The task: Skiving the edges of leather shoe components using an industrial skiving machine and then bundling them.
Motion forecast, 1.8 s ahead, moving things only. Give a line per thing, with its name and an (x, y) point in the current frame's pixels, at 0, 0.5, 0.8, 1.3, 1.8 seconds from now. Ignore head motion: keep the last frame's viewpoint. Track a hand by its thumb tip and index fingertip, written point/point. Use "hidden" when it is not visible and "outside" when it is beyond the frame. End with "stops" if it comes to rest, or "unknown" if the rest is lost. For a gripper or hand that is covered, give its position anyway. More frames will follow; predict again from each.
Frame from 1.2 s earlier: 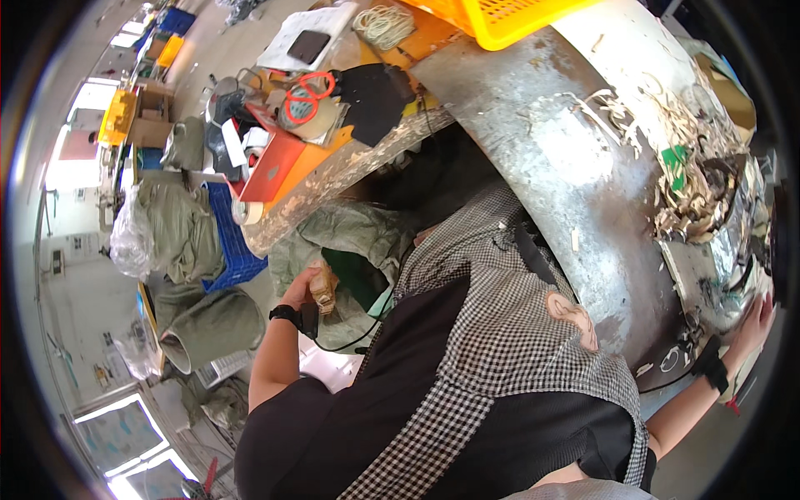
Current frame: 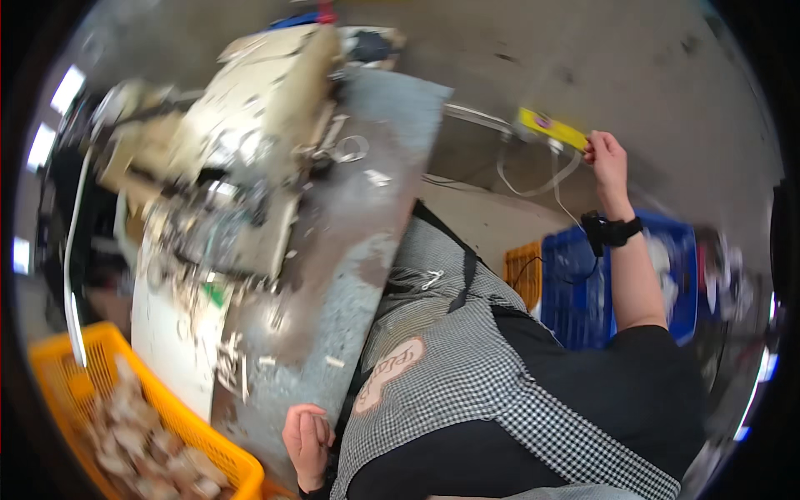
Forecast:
left hand: (305, 416)/(321, 415) (264, 389)/(259, 363) (304, 375)/(299, 355) (430, 292)/(442, 276) (541, 250)/(542, 246)
right hand: (590, 132)/(584, 139) (599, 220)/(602, 220) (627, 257)/(628, 260) (602, 347)/(601, 356) (609, 349)/(609, 356)

